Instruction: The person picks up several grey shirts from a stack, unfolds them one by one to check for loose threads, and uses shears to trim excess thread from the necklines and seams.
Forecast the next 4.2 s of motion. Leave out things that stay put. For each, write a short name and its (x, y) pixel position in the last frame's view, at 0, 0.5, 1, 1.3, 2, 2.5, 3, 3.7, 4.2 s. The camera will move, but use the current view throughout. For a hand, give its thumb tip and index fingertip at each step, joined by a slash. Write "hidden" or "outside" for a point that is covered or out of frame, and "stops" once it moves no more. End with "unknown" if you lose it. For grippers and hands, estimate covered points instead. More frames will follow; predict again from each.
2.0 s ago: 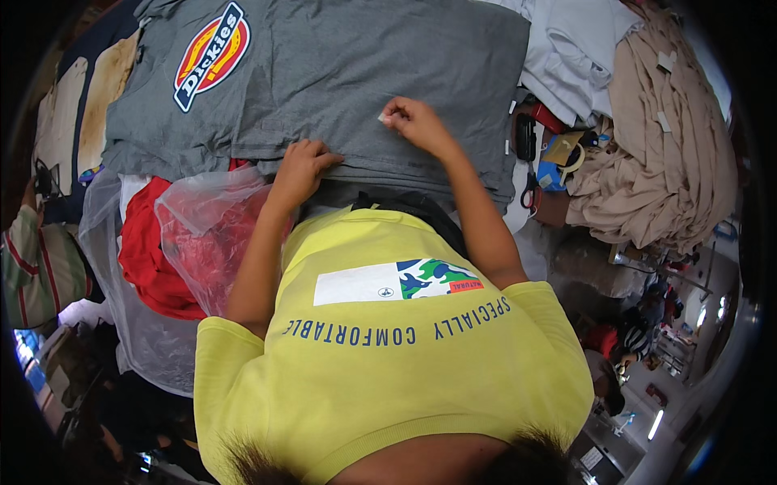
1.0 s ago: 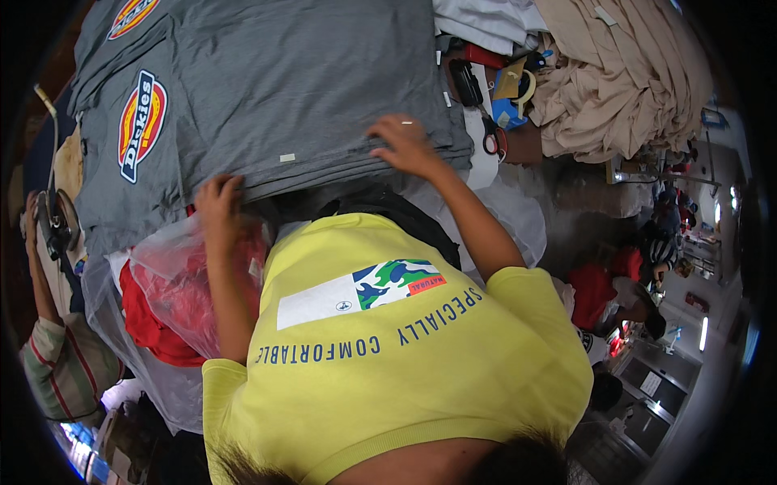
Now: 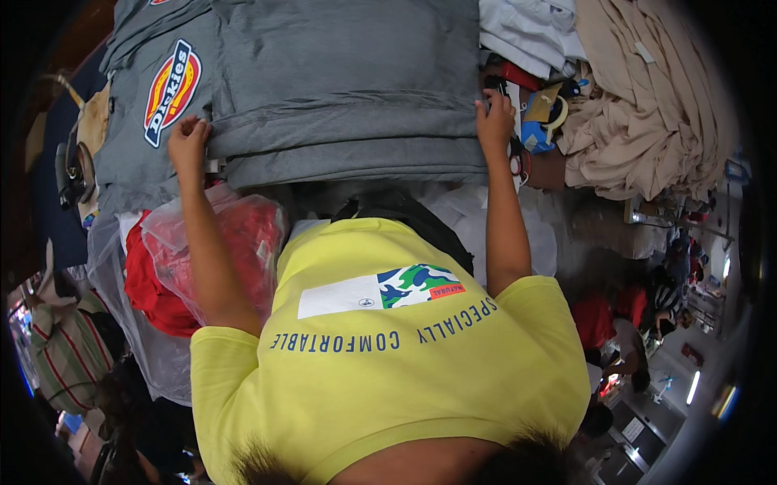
left hand: (196, 122)/(194, 117) (331, 154)/(327, 126) (239, 137)/(217, 119) (193, 148)/(186, 135) (203, 131)/(207, 117) (217, 139)/(203, 123) (216, 139)/(203, 125) (212, 134)/(208, 125) (217, 140)/(213, 121)
right hand: (481, 102)/(486, 94) (399, 140)/(402, 112) (483, 121)/(499, 107) (513, 122)/(522, 116) (554, 128)/(548, 130) (559, 146)/(557, 144) (551, 149)/(547, 148) (414, 114)/(414, 112) (240, 137)/(229, 81)

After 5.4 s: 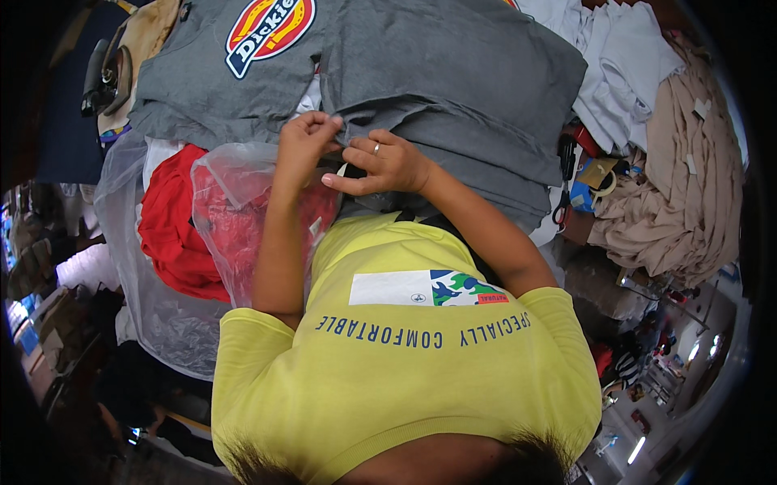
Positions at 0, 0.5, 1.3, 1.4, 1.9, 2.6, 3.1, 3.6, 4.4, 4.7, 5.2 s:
grey T-shirt: (443, 70) (445, 72) (446, 75) (447, 76) (457, 70) (453, 73) (459, 74) (457, 77) (473, 94) (486, 205) (447, 84)
small piece of masking tape: hidden (349, 165) (383, 170) (382, 174) (429, 108) (348, 82) (326, 82) (307, 83) hidden hidden hidden
left hand: (337, 118)/(335, 121) (322, 114)/(323, 117) (313, 108)/(312, 104) (312, 107)/(312, 101) (321, 98)/(318, 93) (329, 83)/(317, 54) (332, 97)/(320, 59) (305, 83)/(296, 55) (236, 128)/(230, 109) (159, 303)/(166, 293) (269, 29)/(286, 40)
right hand: (354, 167)/(328, 182) (359, 163)/(332, 174) (395, 161)/(374, 178) (395, 162)/(372, 184) (405, 110)/(433, 70) (359, 85)/(366, 45) (329, 97)/(350, 56) (429, 112)/(443, 92) (594, 213)/(593, 205) (604, 323)/(601, 311) (578, 148)/(565, 143)

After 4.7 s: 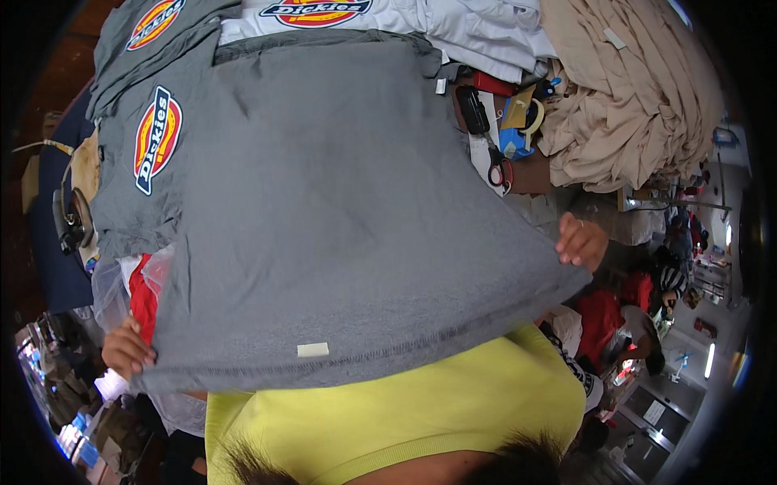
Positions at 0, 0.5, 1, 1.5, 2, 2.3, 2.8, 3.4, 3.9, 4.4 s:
grey T-shirt: (334, 218) (321, 107) (328, 100) (322, 114) (341, 131) (363, 199) (412, 106) outside stops
grey T-shirt: hidden hidden (340, 186) (340, 186) (340, 186) (340, 186) (340, 186) (340, 186) (333, 116) (302, 130)
left hand: (134, 372)/(136, 364) (156, 143)/(176, 142) (138, 182)/(118, 148) (40, 185)/(39, 175) (230, 116)/(231, 121) (360, 273)/(331, 219) unknown
right hand: (584, 275)/(574, 263) (478, 97)/(464, 99) (514, 122)/(526, 91) (630, 102)/(638, 78) (452, 120)/(459, 112) (440, 262)/(441, 213) (600, 104)/(590, 84) (446, 52)/(449, 53) (454, 161)/(467, 155) (563, 143)/(577, 144)

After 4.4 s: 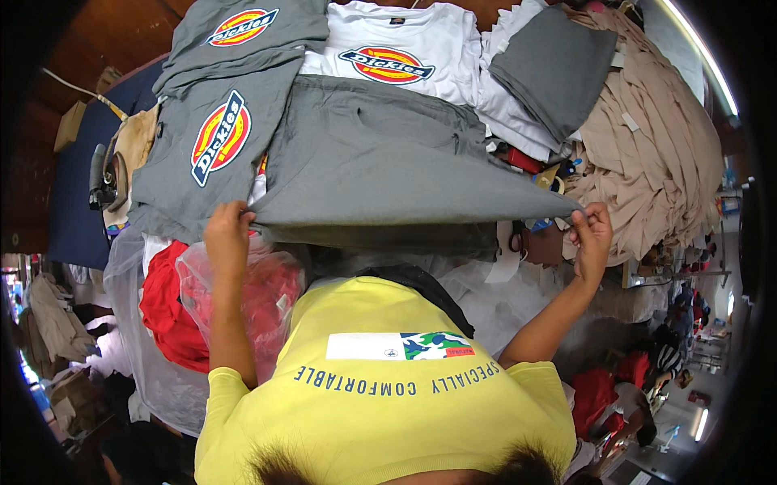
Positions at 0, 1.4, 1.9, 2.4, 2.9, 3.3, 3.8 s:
grey T-shirt: (382, 170) (381, 151) stops
left hand: (249, 212)/(242, 207) (269, 212)/(259, 193) (242, 213)/(240, 206) (373, 237)/(370, 206) (309, 227)/(288, 204) (323, 226)/(315, 216) (303, 225)/(309, 223)
right hand: (578, 214)/(589, 215) (477, 217)/(491, 198) (492, 220)/(495, 214) (420, 234)/(426, 207) (432, 232)/(439, 206) (488, 235)/(497, 222) (556, 220)/(549, 220)

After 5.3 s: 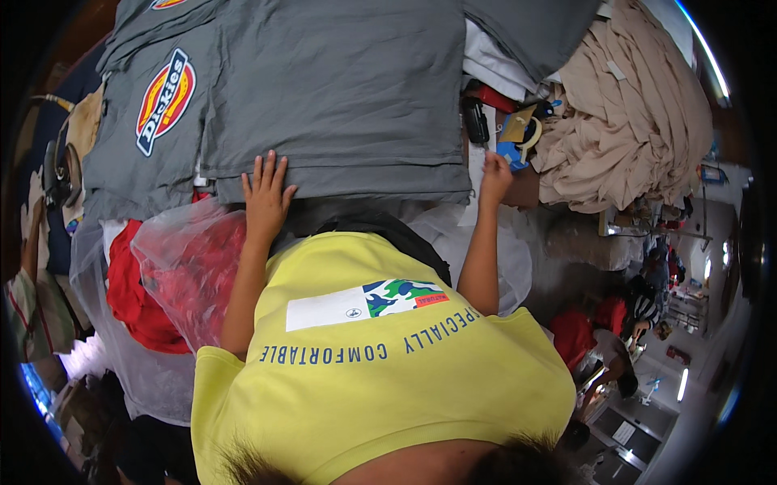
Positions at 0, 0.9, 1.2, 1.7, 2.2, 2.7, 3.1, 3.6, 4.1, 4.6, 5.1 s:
small piece of masking tape: (490, 150) (346, 144) (287, 148) (287, 148) hidden hidden hidden hidden hidden hidden hidden
small piece of masking tape: hidden hidden hidden hidden hidden hidden hidden hidden (517, 168) (365, 134) hidden
right hand: (487, 154)/(485, 153) (286, 145)/(299, 129) (350, 153)/(357, 137) (457, 148)/(455, 143) (456, 123)/(459, 122) (468, 125)/(471, 125) (530, 155)/(528, 160) (531, 161)/(527, 159) (517, 168)/(519, 171) (366, 135)/(369, 130) (270, 134)/(274, 108)

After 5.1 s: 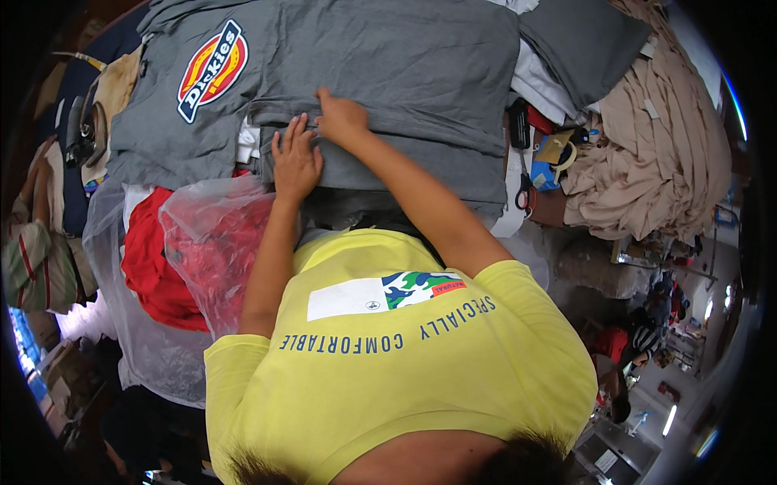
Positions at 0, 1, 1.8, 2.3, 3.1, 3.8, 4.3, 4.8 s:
grey T-shirt: (388, 70) (424, 87) (405, 109) (437, 117) (515, 94) (625, 303) (570, 39) (576, 56)
grey T-shirt: hidden hidden hidden (401, 177) (401, 177) (401, 177) (401, 177) (427, 120)
left hand: (315, 148)/(313, 132) (193, 138)/(195, 128) (248, 108)/(260, 110) (203, 93)/(205, 57) (511, 15)/outside (665, 254)/(698, 255) (328, 101)/(320, 79) (251, 166)/(242, 163)
right hand: (317, 121)/(324, 95) (549, 182)/(555, 176) (528, 150)/(507, 149) (582, 167)/(592, 146) (590, 88)/(571, 69) (551, 142)/(558, 110) (548, 59)/(552, 57) (514, 195)/(518, 187)

